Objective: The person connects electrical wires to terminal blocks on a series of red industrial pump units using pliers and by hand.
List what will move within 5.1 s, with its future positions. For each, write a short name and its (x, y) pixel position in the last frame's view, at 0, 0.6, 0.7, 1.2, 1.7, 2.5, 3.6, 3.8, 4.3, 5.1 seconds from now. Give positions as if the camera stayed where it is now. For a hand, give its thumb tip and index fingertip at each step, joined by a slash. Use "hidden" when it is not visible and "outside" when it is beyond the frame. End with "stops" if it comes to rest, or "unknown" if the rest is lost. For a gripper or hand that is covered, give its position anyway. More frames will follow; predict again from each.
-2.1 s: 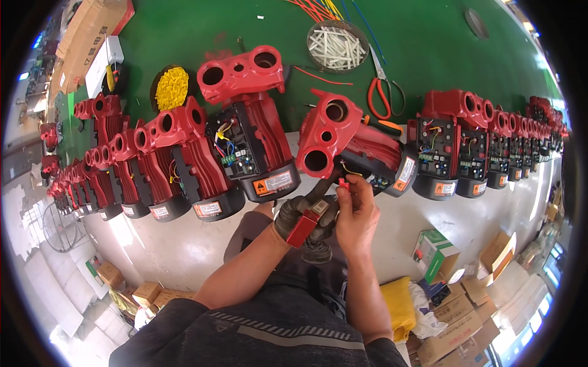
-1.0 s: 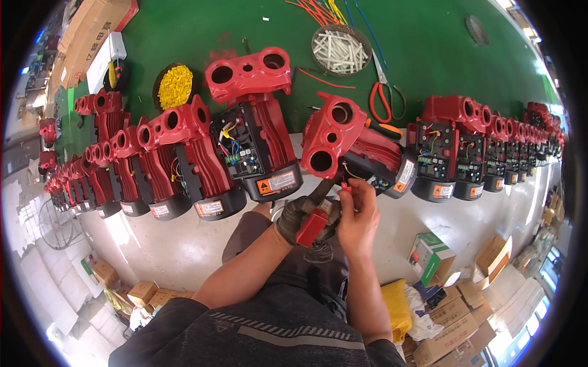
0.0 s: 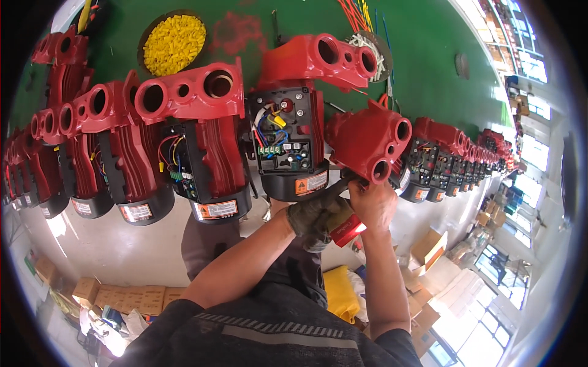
red cigarette pack: (347, 230) (349, 230) (350, 232) (350, 229) (352, 227) (354, 228) (343, 225) (327, 228) (316, 221) (311, 219)
small red lighter: hidden hidden hidden (397, 218) (374, 192) (378, 191) (391, 205) (363, 218) (347, 212) (343, 209)
left hand: (340, 205)/(358, 175) (341, 202)/(354, 173) (349, 192)/(357, 179) (343, 200)/(364, 176) (343, 205)/(362, 177) (341, 208)/(362, 180) (334, 206)/(353, 175) (331, 207)/(346, 177) (322, 202)/(330, 169) (317, 201)/(327, 169)
right hand: (356, 181)/(368, 171) (359, 177)/(367, 172) (366, 180)/(374, 177) (385, 207)/(393, 198) (366, 184)/(373, 168) (365, 179)/(371, 175) (376, 190)/(378, 191) (353, 208)/(357, 190) (336, 208)/(351, 177) (339, 208)/(349, 175)

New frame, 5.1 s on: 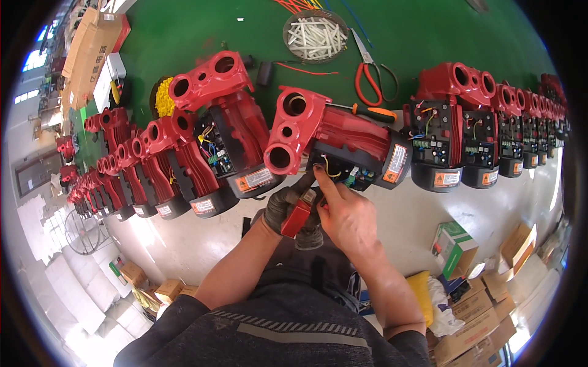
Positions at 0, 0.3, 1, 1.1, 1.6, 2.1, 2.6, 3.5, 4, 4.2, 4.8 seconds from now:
red cigarette pack: (298, 217) (297, 215) (311, 215) (312, 215) (311, 215) (312, 202) (297, 231) hidden hidden hidden hidden
small red lighter: (325, 206) (330, 207) (335, 179) (338, 178) hidden hidden hidden (360, 247) (344, 240) (347, 238) hidden
left hand: (296, 198)/(320, 164) (297, 196)/(320, 164) (303, 197)/(328, 167) (302, 198)/(329, 169) (302, 198)/(332, 169) (300, 191)/(330, 163) (273, 214)/(306, 190) (319, 239)/(334, 214) (275, 221)/(287, 200) (233, 201)/(249, 184) (177, 177)/(196, 148)
right hand: (327, 205)/(321, 168) (325, 202)/(325, 175) (327, 172)/(334, 168) (327, 175)/(335, 168) (365, 240)/(369, 237) (350, 261)/(350, 258) (363, 251)/(362, 238) (360, 251)/(356, 240) (345, 241)/(345, 226) (346, 243)/(344, 227) (300, 247)/(290, 217)

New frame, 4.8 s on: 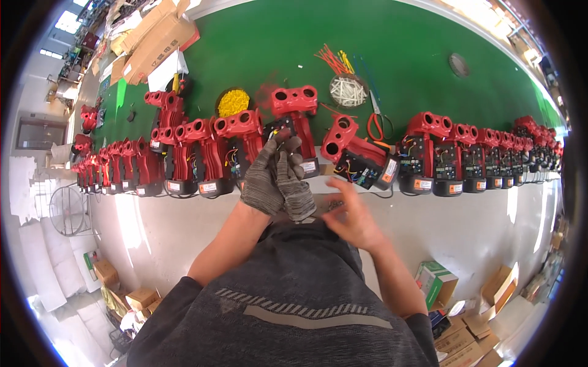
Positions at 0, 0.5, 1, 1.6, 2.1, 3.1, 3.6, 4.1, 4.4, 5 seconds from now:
blue wire: (368, 75) (368, 75) (368, 75) (368, 75) (368, 75) (368, 75) (376, 70) (349, 185) (349, 188) (325, 235)
left hand: (269, 143)/(285, 131) (307, 194)/(299, 174) (301, 210)/(307, 202) (366, 223)/(388, 217) (404, 183)/(410, 178) (308, 193)/(311, 187) (297, 204)/(301, 202) (343, 196)/(349, 184) (344, 203)/(349, 194) (327, 230)/(330, 222)
right hand: (331, 212)/(330, 186) (332, 184)/(335, 166) (332, 164)/(331, 192) (369, 149)/(355, 130) (395, 122)/(383, 106) (387, 84)/(391, 82) (381, 91)/(387, 86) (353, 222)/(352, 216) (352, 215)/(353, 204) (339, 226)/(339, 222)

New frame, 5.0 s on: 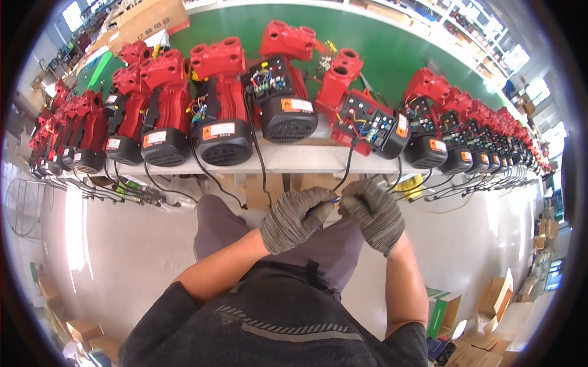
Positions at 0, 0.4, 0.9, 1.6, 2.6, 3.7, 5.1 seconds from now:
blue wire: (336, 199) (334, 181) (331, 157) hidden (320, 124) (337, 123) (328, 146)
left hand: (329, 209)/(333, 195) (339, 220)/(341, 209) (336, 179)/(339, 181) (336, 162)/(337, 162) (347, 136)/(349, 134) (361, 134)/(361, 120) (364, 133)/(365, 122)
right hand: (347, 201)/(347, 195) (354, 216)/(354, 208) (388, 182)/(390, 168) (369, 130)/(369, 121) (364, 126)/(362, 118) (369, 111)/(361, 100) (372, 117)/(377, 120)

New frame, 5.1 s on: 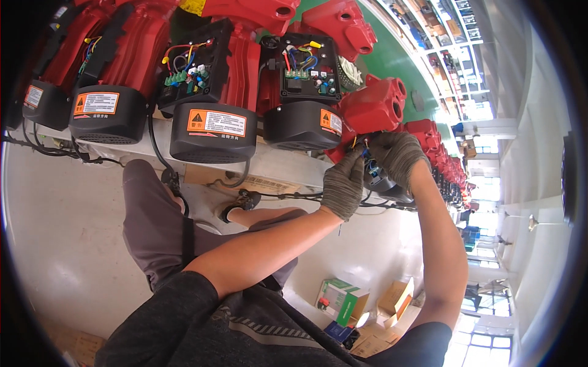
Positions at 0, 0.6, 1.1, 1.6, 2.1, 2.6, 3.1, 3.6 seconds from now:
blue wire: (352, 188) (345, 227) (344, 232) (347, 232) (348, 233) (348, 234) hidden hidden
right hand: (376, 148)/(375, 151) (373, 148)/(369, 145) (375, 161)/(375, 151) (381, 147)/(379, 143) (369, 141)/(367, 149) (373, 150)/(372, 149) (377, 147)/(377, 147) (370, 148)/(376, 144)

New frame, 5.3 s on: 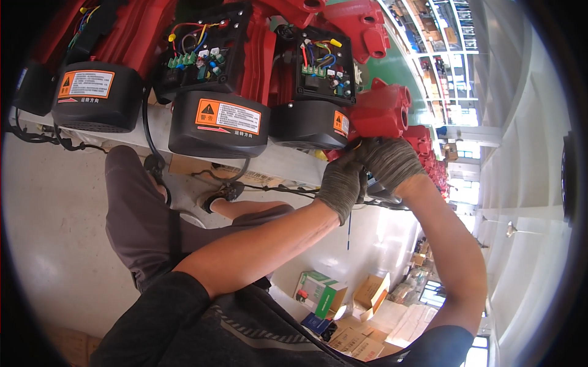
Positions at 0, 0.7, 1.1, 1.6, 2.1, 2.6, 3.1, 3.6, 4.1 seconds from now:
blue wire: (350, 229) (349, 226) (349, 230) (347, 226) (342, 233) (345, 232) (344, 232) (336, 228) (329, 223)
left hand: (362, 163)/(369, 150) (358, 161)/(363, 145) (360, 164)/(365, 148) (357, 161)/(362, 145) (358, 166)/(363, 147) (358, 170)/(362, 150) (356, 170)/(361, 148) (355, 168)/(358, 148) (351, 159)/(356, 154)
right hand: (373, 160)/(365, 150) (368, 141)/(366, 153) (372, 155)/(370, 147) (379, 147)/(377, 145) (367, 146)/(370, 143) (372, 164)/(367, 154) (367, 147)/(366, 148) (369, 159)/(369, 146) (364, 152)/(359, 141)

